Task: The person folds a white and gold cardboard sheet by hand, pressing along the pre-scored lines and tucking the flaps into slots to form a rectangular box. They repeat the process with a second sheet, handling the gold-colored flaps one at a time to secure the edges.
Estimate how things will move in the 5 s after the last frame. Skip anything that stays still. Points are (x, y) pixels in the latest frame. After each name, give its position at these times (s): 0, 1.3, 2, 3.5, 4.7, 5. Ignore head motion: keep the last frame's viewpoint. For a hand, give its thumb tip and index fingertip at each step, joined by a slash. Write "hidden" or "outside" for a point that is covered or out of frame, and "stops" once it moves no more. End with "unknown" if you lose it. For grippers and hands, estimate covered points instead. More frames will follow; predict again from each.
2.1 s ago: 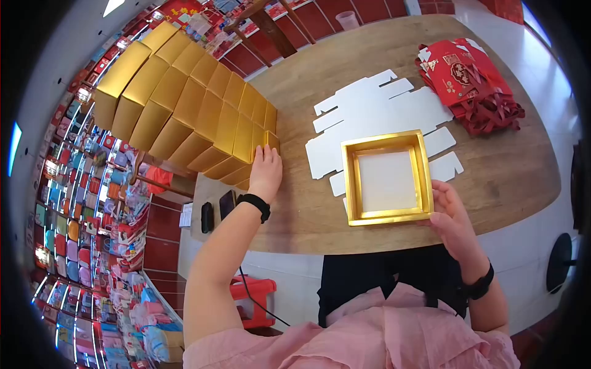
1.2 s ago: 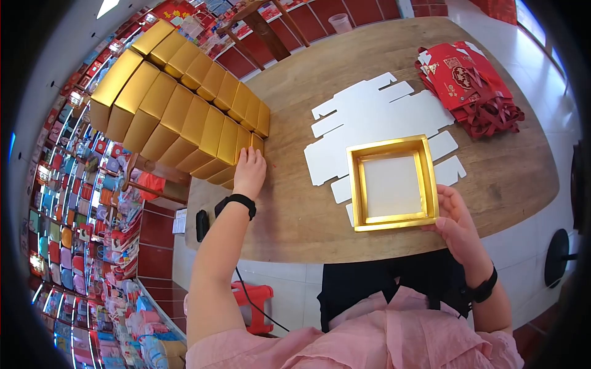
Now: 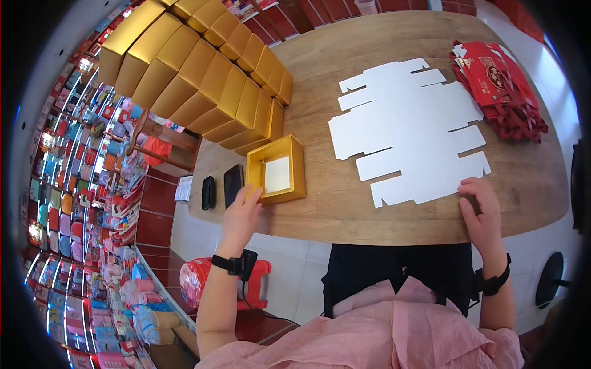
white and gold cardboard sheet: (408, 132) (412, 130) (412, 143) (410, 145) (402, 128) (405, 126)
pile of flat white cardboard sheets: (408, 135) (411, 138) (408, 158) (426, 215) stops
left hand: (258, 206)/(257, 189) (401, 228)/(389, 193) (386, 237)/(381, 217) (377, 225)/(376, 218) (401, 194)/(391, 182) (401, 194)/(390, 182)
right hand: (466, 201)/(464, 191) (443, 215)/(444, 179) (438, 234)/(437, 210) (449, 214)/(440, 205) (444, 180)/(456, 172) (440, 179)/(452, 172)

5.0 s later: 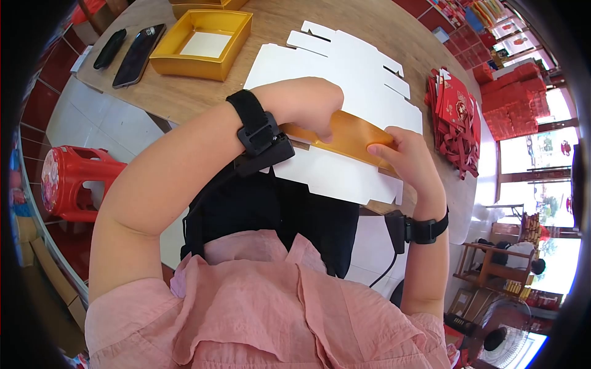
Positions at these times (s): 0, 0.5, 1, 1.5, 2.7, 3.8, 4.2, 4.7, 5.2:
white and gold cardboard sheet: (344, 90) (345, 87) (347, 89) (349, 94) (339, 92) (348, 91) (355, 95) stops
left hand: (323, 140)/(315, 122) (324, 139)/(322, 117) (323, 136)/(319, 116) (338, 112)/(321, 109) (326, 160)/(335, 142) (333, 159)/(346, 143) (331, 159)/(348, 141) stops
right hand: (370, 149)/(383, 151) (368, 147)/(381, 141) (367, 146)/(378, 142) (373, 134)/(377, 133) (371, 138)/(375, 135) (376, 142)/(379, 132) (385, 157)/(393, 144) (376, 156)/(384, 142) (378, 162)/(379, 152)

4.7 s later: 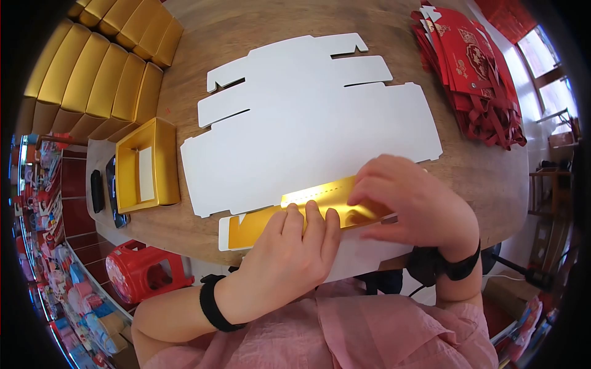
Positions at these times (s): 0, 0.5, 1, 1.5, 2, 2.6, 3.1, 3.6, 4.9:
white and gold cardboard sheet: (309, 137) (311, 139) (312, 143) (302, 147) (305, 125) (327, 134) (330, 263) (305, 222) (322, 178)
left hand: (309, 240)/(323, 211) (303, 245)/(318, 215) (297, 244)/(307, 217) (292, 242)/(303, 219) (291, 184)/(292, 162) (278, 190)/(290, 180) (198, 206)/(221, 152) (294, 285)/(309, 258) (290, 241)/(280, 227)
right hand: (365, 221)/(368, 202) (369, 226)/(366, 215) (361, 234)/(356, 222) (360, 229)/(360, 215) (346, 183)/(338, 155) (357, 265)/(338, 247) (366, 267)/(359, 246) (354, 307)/(341, 305) (367, 240)/(377, 229)

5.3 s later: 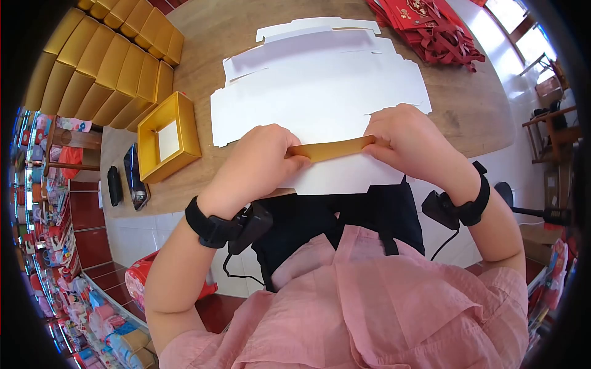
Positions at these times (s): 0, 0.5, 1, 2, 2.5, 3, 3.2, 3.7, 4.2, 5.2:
white and gold cardboard sheet: (319, 95) (317, 93) (306, 89) (299, 93) (301, 91) (307, 89) (309, 89) (311, 89) (311, 88) (314, 75)
left hand: (303, 163)/(295, 158) (299, 148)/(289, 124) (305, 166)/(310, 141) (310, 163)/(311, 145) (317, 155)/(320, 136) (319, 155)/(325, 133) (315, 157)/(320, 138) (312, 158)/(321, 138) (315, 153)/(320, 134) (303, 117)/(300, 89)
right hand: (369, 147)/(376, 144) (365, 134)/(360, 113) (362, 138)/(354, 113) (355, 130)/(346, 104) (358, 138)/(347, 117) (362, 141)/(355, 129) (361, 141)/(356, 130) (364, 142)/(358, 131) (362, 140)/(358, 131) (344, 107)/(326, 73)

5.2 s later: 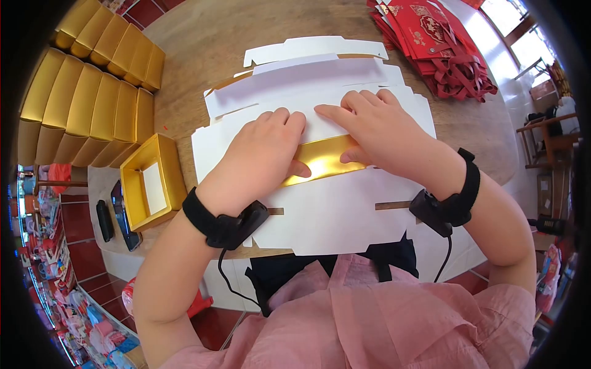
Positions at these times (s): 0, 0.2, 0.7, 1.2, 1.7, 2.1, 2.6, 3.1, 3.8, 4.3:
white and gold cardboard sheet: (312, 118) (317, 117) (331, 140) (307, 180) (305, 192) (301, 189) (313, 183) stops
left hand: (300, 169)/(297, 138) (301, 169)/(293, 137) (269, 176)/(283, 166) (207, 203)/(210, 175) (241, 242)/(232, 190) (275, 217)/(275, 205) (293, 211)/(281, 209) (309, 211)/(287, 212) (306, 209)/(289, 211) (286, 233)/(296, 208)
right hand: (346, 155)/(327, 117) (347, 156)/(329, 114) (460, 153)/(458, 105) (430, 207)/(424, 155) (388, 224)/(383, 162) (376, 200)/(364, 185) (362, 191)/(359, 193) (375, 195)/(357, 191) (353, 200)/(361, 184) (354, 198)/(359, 184)

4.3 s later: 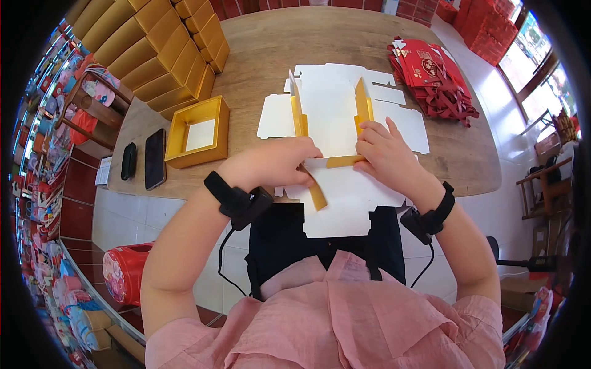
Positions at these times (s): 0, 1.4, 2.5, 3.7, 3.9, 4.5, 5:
white and gold cardboard sheet: (334, 146) (335, 145) (340, 127) (336, 123) stops
left hand: (305, 177)/(315, 163) (323, 169)/(309, 169) (320, 170)/(315, 165) (316, 159)/(325, 144) (318, 160)/(323, 146) (319, 163)/(319, 154) (322, 169)/(317, 160)
right hand: (359, 166)/(363, 154) (373, 177)/(351, 146) (364, 166)/(368, 159) (363, 155)/(367, 150) (368, 150)/(370, 129) (356, 171)/(357, 155) (359, 175)/(360, 165)

